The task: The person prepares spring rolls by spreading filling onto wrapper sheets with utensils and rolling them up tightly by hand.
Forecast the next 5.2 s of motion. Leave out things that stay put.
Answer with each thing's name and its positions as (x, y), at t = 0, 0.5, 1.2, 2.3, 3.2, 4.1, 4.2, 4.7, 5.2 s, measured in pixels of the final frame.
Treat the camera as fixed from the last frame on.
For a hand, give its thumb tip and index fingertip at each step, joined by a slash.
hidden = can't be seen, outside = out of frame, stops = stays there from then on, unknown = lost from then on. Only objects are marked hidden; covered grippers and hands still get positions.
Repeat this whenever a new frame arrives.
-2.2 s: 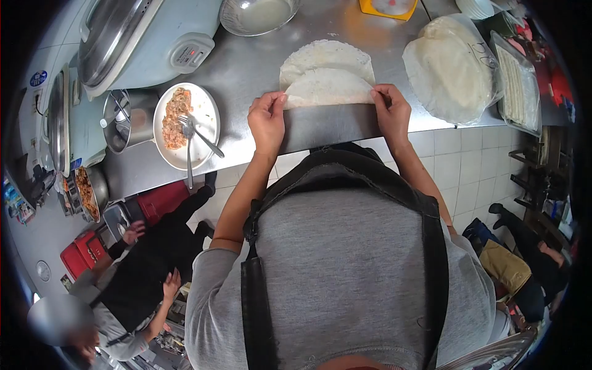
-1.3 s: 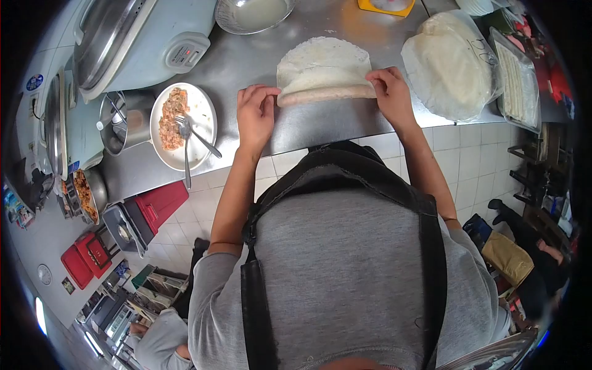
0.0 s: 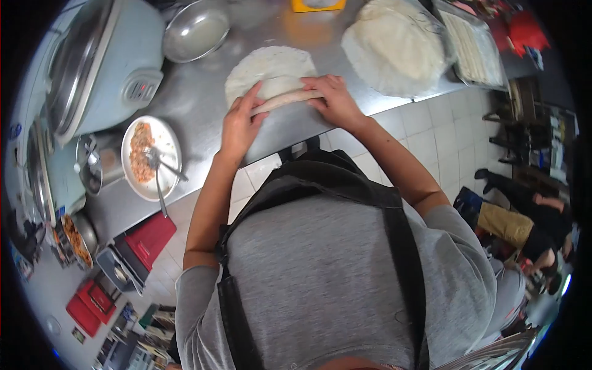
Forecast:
filled spring roll: (282, 96) (280, 97) (275, 102) (273, 104) (270, 105) (278, 103) (277, 103) (276, 103) (271, 95)
left hand: (266, 116)/(262, 82) (278, 112)/(274, 75) (271, 115)/(265, 77) (262, 119)/(252, 79) (254, 121)/(244, 81) (254, 124)/(249, 81) (255, 126)/(249, 82) (250, 123)/(237, 82) (236, 105)/(223, 75)
right hand: (311, 102)/(301, 82) (298, 103)/(284, 82) (299, 108)/(282, 87) (290, 111)/(271, 89) (299, 109)/(278, 87) (311, 105)/(293, 79) (312, 105)/(295, 80) (313, 101)/(302, 83) (307, 84)/(304, 77)

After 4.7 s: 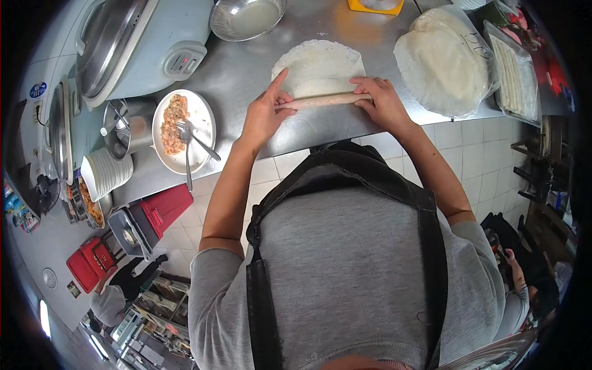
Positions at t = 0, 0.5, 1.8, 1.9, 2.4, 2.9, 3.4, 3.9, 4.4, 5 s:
filled spring roll: (323, 98) (318, 89) (320, 87) (321, 87) (320, 81) (313, 76) (319, 71) (322, 63) (321, 53) (318, 40)
left hand: (293, 113)/(286, 70) (281, 93)/(272, 61) (318, 98)/(313, 58) (315, 93)/(311, 54) (311, 85)/(308, 45) (295, 87)/(283, 48) (310, 81)/(306, 41) (315, 72)/(313, 34) (312, 62)/(314, 24) (305, 44)/(304, 14)
right hand: (359, 103)/(352, 83) (355, 85)/(353, 77) (331, 99)/(326, 87) (331, 98)/(325, 86) (329, 89)/(322, 79) (328, 80)/(321, 71) (330, 78)/(325, 67) (332, 68)/(327, 59) (330, 59)/(324, 49) (325, 47)/(314, 34)

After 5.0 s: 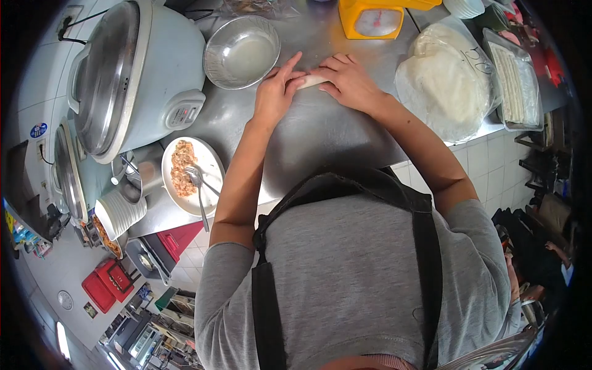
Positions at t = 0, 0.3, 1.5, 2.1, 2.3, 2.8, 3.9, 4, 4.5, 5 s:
filled spring roll: (316, 80) (319, 81) (312, 95) (298, 108) (328, 116) (339, 155) (355, 149) (368, 148) (505, 117) (541, 94)
left hand: (304, 84)/(299, 53) (307, 88)/(299, 55) (250, 150)/(235, 128) (250, 146)/(240, 125) (274, 145)/(273, 126) (325, 160)/(337, 146) (352, 149)/(356, 114) (367, 150)/(371, 114) (486, 135)/(494, 129) (534, 96)/(546, 88)
right hand: (324, 86)/(312, 73) (326, 87)/(313, 77) (296, 95)/(292, 63) (292, 118)/(297, 103) (298, 127)/(315, 116) (303, 147)/(309, 124) (354, 116)/(357, 133) (390, 113)/(380, 129) (488, 166)/(479, 112) (536, 98)/(537, 90)

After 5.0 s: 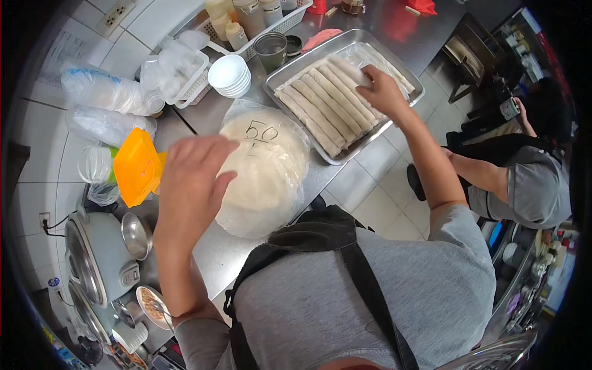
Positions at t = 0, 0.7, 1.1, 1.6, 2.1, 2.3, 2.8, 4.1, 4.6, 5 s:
filled spring roll: (356, 77) (368, 85) (355, 87) hidden hidden hidden hidden hidden hidden hidden
round wrapper sheet: (259, 178) (259, 178) (237, 194) (216, 275) (157, 309) (181, 277) (191, 265) (202, 254) stops
metal spoon: (163, 314) (163, 314) (163, 314) (163, 314) (163, 314) (163, 314) (163, 314) (151, 321) (158, 326) (157, 320)
portion of minced filling: hidden hidden hidden hidden hidden hidden (157, 314) (157, 314) (163, 318) (170, 317)
left hand: (227, 175)/(233, 144) (213, 224)/(205, 203) (229, 204)/(207, 191) (213, 254)/(202, 244) (165, 312)/(156, 311) (212, 302)/(209, 299) (211, 292)/(199, 284) (160, 336)/(152, 326) (164, 340)/(158, 329) (165, 336)/(158, 326)
right hand: (357, 88)/(359, 73) (357, 84)/(356, 70) (254, 168)/(244, 149) (225, 217)/(210, 198) (181, 260)/(174, 261) (219, 241)/(212, 242) (228, 264)/(205, 234) (169, 319)/(170, 315) (175, 327)/(174, 324) (174, 328)/(174, 323)

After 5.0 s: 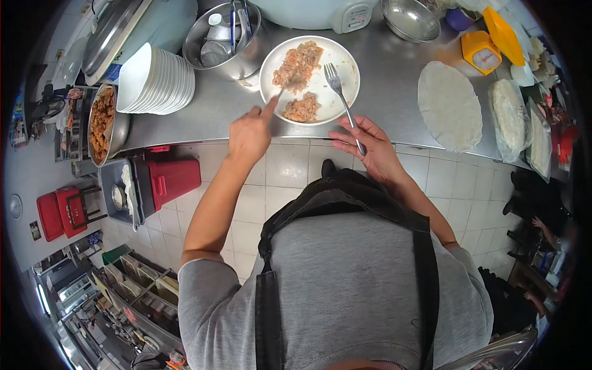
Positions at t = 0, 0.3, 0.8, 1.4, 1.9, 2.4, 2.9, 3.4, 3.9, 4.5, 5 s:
metal spoon: (281, 92) (266, 93) (288, 82) (300, 122) (406, 43) (495, 25) (503, 23) (502, 23) (496, 30) (500, 35) (503, 39)
metal fork: (347, 107) (349, 105) (350, 104) (357, 100) (469, 113) (515, 161) (521, 161) (538, 138) (533, 68) (528, 63) (537, 65)
portion of minced filling: (302, 108) (302, 108) (302, 108) (323, 112) (428, 40) (509, 35) (509, 43) (509, 43) (509, 43) (511, 43) (518, 47)
left hand: (257, 124)/(273, 101) (243, 122)/(261, 101) (264, 110)/(283, 88) (285, 132)/(292, 123) (393, 46)/(394, 38) (498, 23)/(494, 21) (502, 27)/(503, 25) (500, 26)/(502, 23) (497, 33)/(493, 28) (500, 35)/(496, 31) (504, 35)/(499, 35)
right hand: (355, 125)/(343, 119) (357, 125)/(345, 118) (358, 125)/(347, 117) (363, 121)/(351, 113) (463, 137)/(457, 124) (506, 174)/(504, 166) (513, 174)/(510, 166) (534, 157)/(536, 147) (539, 83)/(534, 69) (537, 80)/(530, 67) (546, 84)/(541, 69)

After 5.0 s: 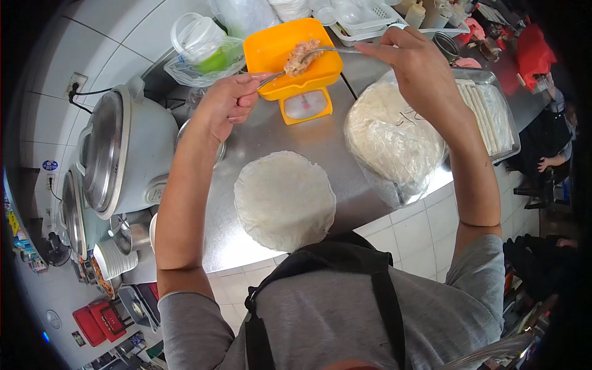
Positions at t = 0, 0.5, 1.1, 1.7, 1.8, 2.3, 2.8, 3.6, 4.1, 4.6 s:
metal spoon: (275, 76) (228, 165) (261, 211) (254, 230) (256, 231) (280, 224) (288, 225) (293, 220) (286, 215) (283, 224)
metal fork: (344, 50) (324, 165) (308, 210) (311, 219) (316, 218) (318, 221) (336, 221) (344, 219) (332, 224) (321, 221)
portion of minced filling: (302, 57) (266, 137) (278, 205) (279, 215) (278, 214) (282, 215) (284, 215) (289, 215) stops
left hand: (256, 80)/(268, 76) (207, 183)/(219, 163) (250, 225)/(259, 211) (242, 254)/(248, 239) (244, 253)/(250, 239) (262, 246)/(272, 231) (267, 246)/(282, 230) (270, 242)/(285, 226) (268, 238)/(281, 221) (260, 246)/(273, 229)
right hand: (396, 58)/(365, 44) (382, 176)/(338, 161) (339, 216)/(317, 210) (341, 230)/(319, 222) (343, 229)/(322, 220) (346, 230)/(327, 223) (359, 228)/(348, 222) (364, 227)/(354, 221) (357, 231)/(343, 224) (348, 233)/(331, 224)

